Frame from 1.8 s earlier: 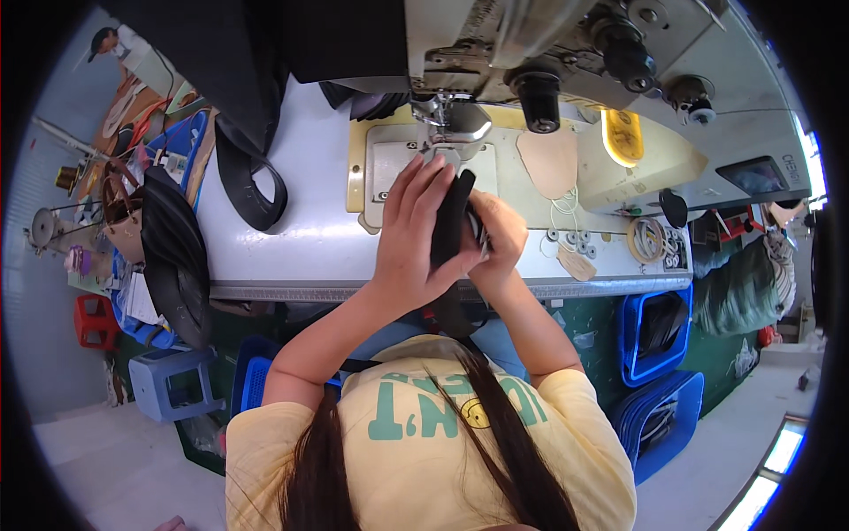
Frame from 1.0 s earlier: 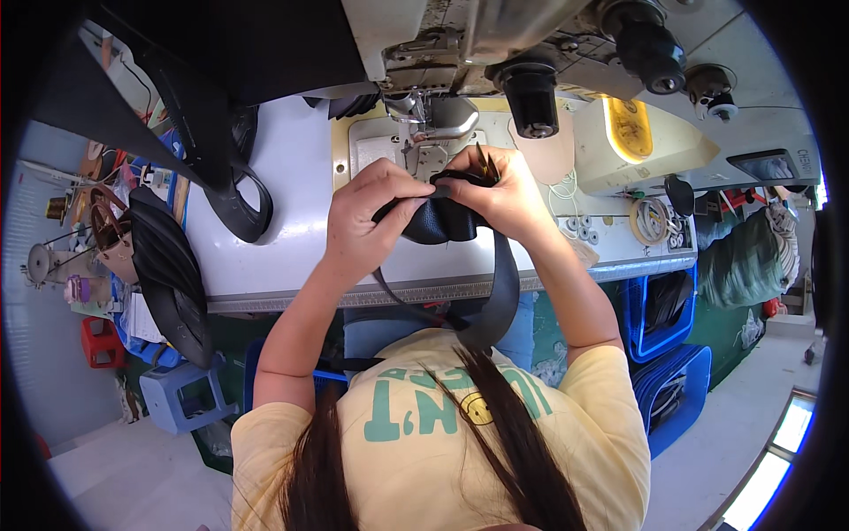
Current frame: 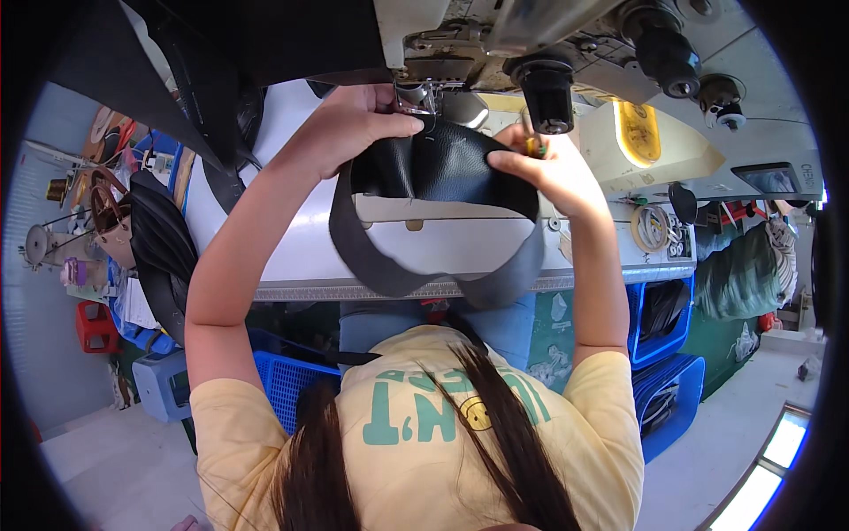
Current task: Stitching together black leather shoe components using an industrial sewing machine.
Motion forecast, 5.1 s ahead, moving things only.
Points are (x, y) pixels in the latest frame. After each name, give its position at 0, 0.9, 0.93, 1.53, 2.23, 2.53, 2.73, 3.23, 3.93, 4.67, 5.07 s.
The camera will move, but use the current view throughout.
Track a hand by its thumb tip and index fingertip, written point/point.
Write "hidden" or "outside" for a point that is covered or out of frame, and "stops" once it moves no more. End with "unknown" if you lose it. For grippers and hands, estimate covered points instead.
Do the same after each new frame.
metal thread snips: (533, 141) (501, 185) (500, 187) (474, 221) (501, 146) (480, 183) (484, 173) (511, 147) (512, 137) (567, 236) (444, 269)
black leather shoe upper: (440, 170) (444, 150) (445, 150) (407, 164) (454, 176) (442, 184) (453, 180) (476, 167) (481, 157) (503, 197) (292, 305)
left hand: (418, 126)/(415, 120) (417, 116)/(423, 104) (416, 116)/(423, 104) (412, 114)/(422, 101) (425, 121)/(429, 102) (422, 118)/(428, 102) (423, 119)/(426, 104) (437, 122)/(428, 111) (435, 119)/(423, 115) (446, 227)/(455, 164) (163, 355)/(161, 293)
right hand: (484, 160)/(494, 156) (505, 117)/(508, 122) (504, 116)/(508, 121) (476, 177)/(461, 139) (506, 139)/(480, 118) (483, 171)/(452, 131) (489, 170)/(460, 136) (495, 142)/(470, 118) (494, 138)/(479, 115) (526, 231)/(506, 204) (427, 292)/(420, 281)

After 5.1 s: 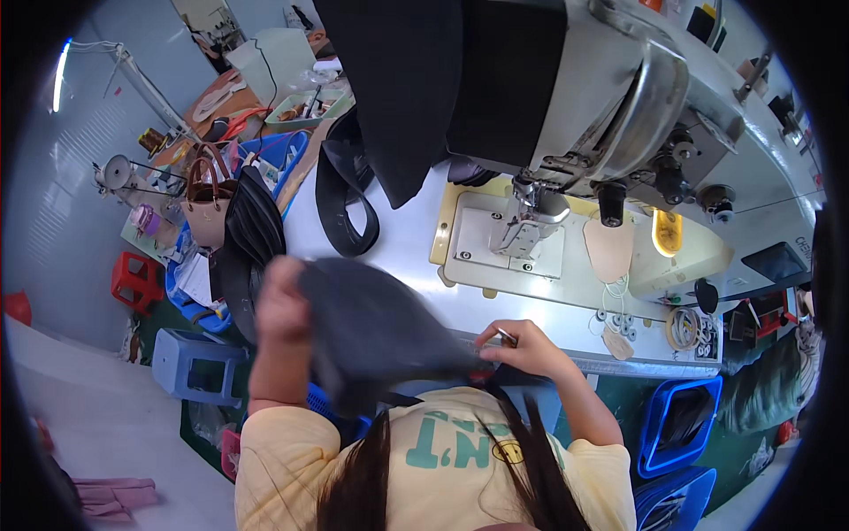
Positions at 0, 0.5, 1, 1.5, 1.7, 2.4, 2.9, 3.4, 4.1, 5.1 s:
metal thread snips: (505, 337) (532, 319) (540, 314) (542, 315) (542, 316) (464, 299) (521, 299) (552, 283) (549, 273) hidden
black leather shoe upper: (375, 329) hidden (353, 112) stops
black leather shoe upper: hidden hidden (351, 191) (353, 181) (353, 186) (416, 334) (471, 320) (502, 294) (503, 302) (530, 244)
right hand: (487, 353)/(482, 344) (509, 329)/(504, 327) (517, 320)/(510, 321) (517, 321)/(511, 321) (518, 321)/(512, 321) (440, 305)/(458, 265) (497, 279)/(503, 274) (527, 276)/(532, 267) (520, 286)/(520, 275) (566, 233)/(574, 233)

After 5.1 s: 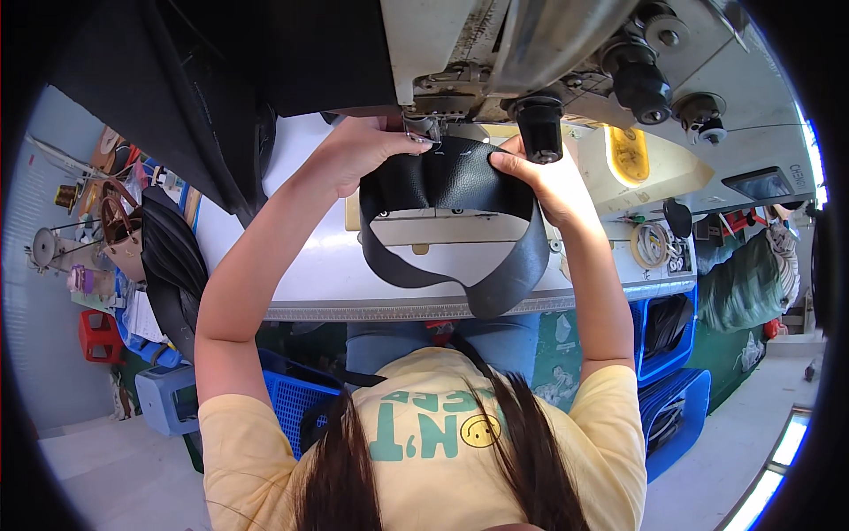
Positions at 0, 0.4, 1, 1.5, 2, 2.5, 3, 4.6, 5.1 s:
metal thread snips: hidden hidden hidden (494, 201) (508, 170) (502, 176) (514, 168) (475, 251) (494, 242)
black leather shoe upper: (448, 183) (446, 182) (445, 178) (422, 196) (455, 201) (474, 205) (483, 194) (172, 351) (160, 297)
left hand: (425, 146)/(428, 130) (427, 145)/(431, 130) (421, 146)/(429, 130) (423, 144)/(433, 128) (425, 145)/(429, 129) (431, 150)/(430, 135) (434, 147)/(429, 136) (110, 344)/(105, 301) unknown
right hand: (492, 161)/(502, 158) (500, 151)/(504, 151) (506, 139)/(522, 134) (500, 192)/(468, 168) (521, 167)/(485, 146) (514, 171)/(482, 156) (507, 160)/(489, 147) (453, 275)/(447, 270) (465, 255)/(460, 254)

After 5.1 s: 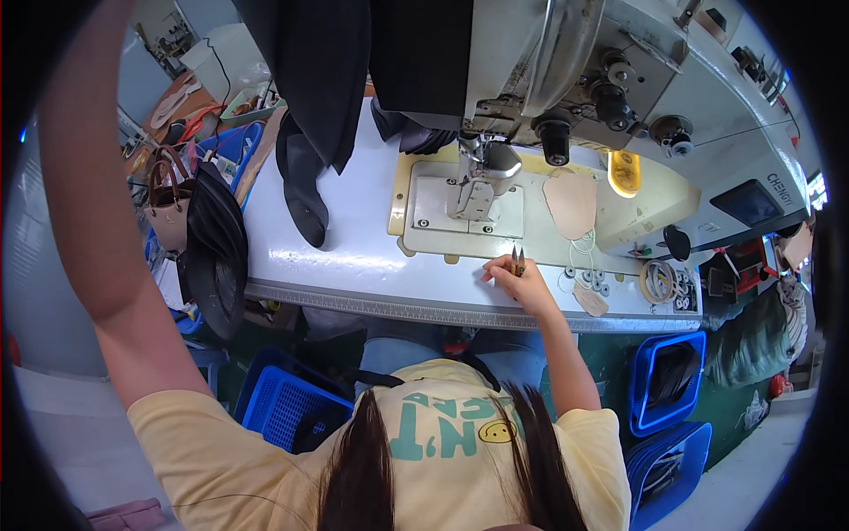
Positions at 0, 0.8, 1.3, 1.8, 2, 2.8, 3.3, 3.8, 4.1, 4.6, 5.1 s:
metal thread snips: (517, 263) (495, 252) (480, 239) (515, 225) (525, 213) (507, 219) (560, 190) (536, 207) (521, 217) (492, 237) (521, 211)
black leather shoe upper: (219, 200) (258, 70) stops
black leather shoe upper: (302, 192) (327, 216) (429, 271) (465, 246) (480, 248) (466, 255) (482, 195) (486, 190) (488, 189) (461, 199) (476, 208)
right hand: (491, 270)/(486, 270) (467, 258)/(466, 239) (448, 234)/(450, 219) (485, 230)/(485, 222) (484, 225)/(487, 223) (473, 233)/(476, 229) (523, 190)/(530, 195) (529, 177)/(532, 181) (529, 175)/(535, 181) (503, 223)/(487, 191) (535, 200)/(507, 181)

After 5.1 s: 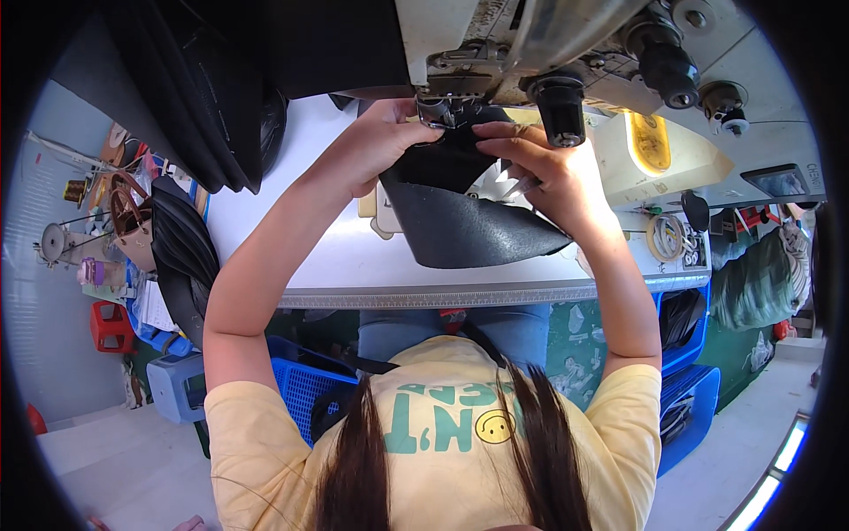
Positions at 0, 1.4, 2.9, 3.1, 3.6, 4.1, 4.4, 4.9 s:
metal thread snips: (511, 182) (529, 155) (522, 267) (478, 258) (473, 252) (480, 239) (486, 244) (489, 245)
black leather shoe upper: (454, 192) (481, 171) (469, 303) (417, 310) (145, 182) hidden hidden (220, 15)
left hand: (445, 133)/(448, 123) (455, 130)/(451, 135) (479, 273)/(474, 251) (386, 283)/(398, 282) (31, 233)/(41, 188) unknown
right hand: (527, 166)/(490, 147) (524, 146)/(504, 131) (517, 252)/(506, 253) (457, 260)/(453, 259) (453, 259)/(452, 250) (459, 246)/(454, 244) (463, 251)/(457, 249) (465, 252)/(461, 250)

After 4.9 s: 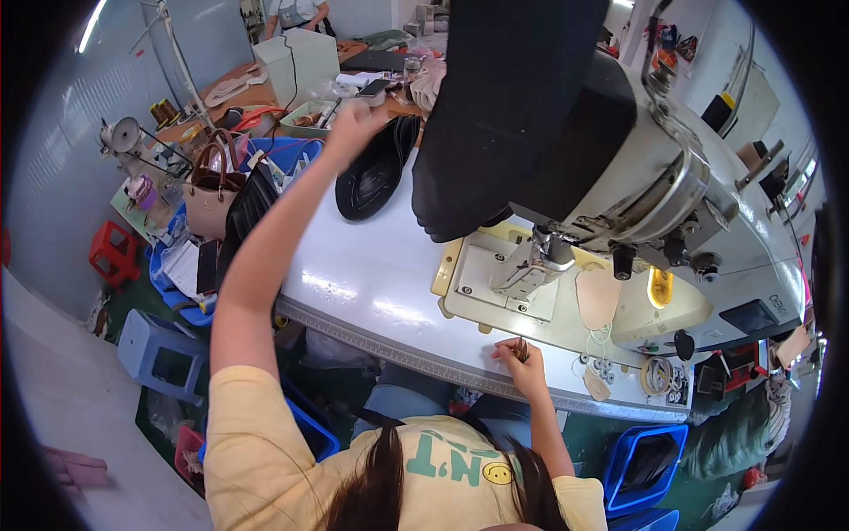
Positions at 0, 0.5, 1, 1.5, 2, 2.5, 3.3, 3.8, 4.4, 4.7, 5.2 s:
metal thread snips: (520, 350) (522, 346) (494, 322) (496, 326) (514, 313) (542, 313) (545, 313) (550, 292) hidden hidden hidden
black leather shoe upper: (374, 170) (374, 164) (452, 388) (454, 361) (493, 333) (510, 326) (511, 339) (513, 319) (541, 280) stops
left hand: (385, 117)/(368, 110) (359, 189)/(361, 185) (418, 369)/(435, 362) (431, 376)/(462, 348) (498, 323)/(503, 295) (499, 301)/(502, 289) (513, 309)/(509, 304) (513, 288)/(505, 283) (534, 255)/(530, 245) stops
right hand: (500, 351)/(496, 348) (502, 342)/(497, 343) (466, 323)/(469, 310) (466, 336)/(473, 314) (496, 311)/(509, 304) (524, 306)/(530, 301) (519, 323)/(521, 318) (520, 304)/(524, 302) (572, 271)/(573, 277) (571, 272)/(576, 276) (570, 271)/(578, 269)

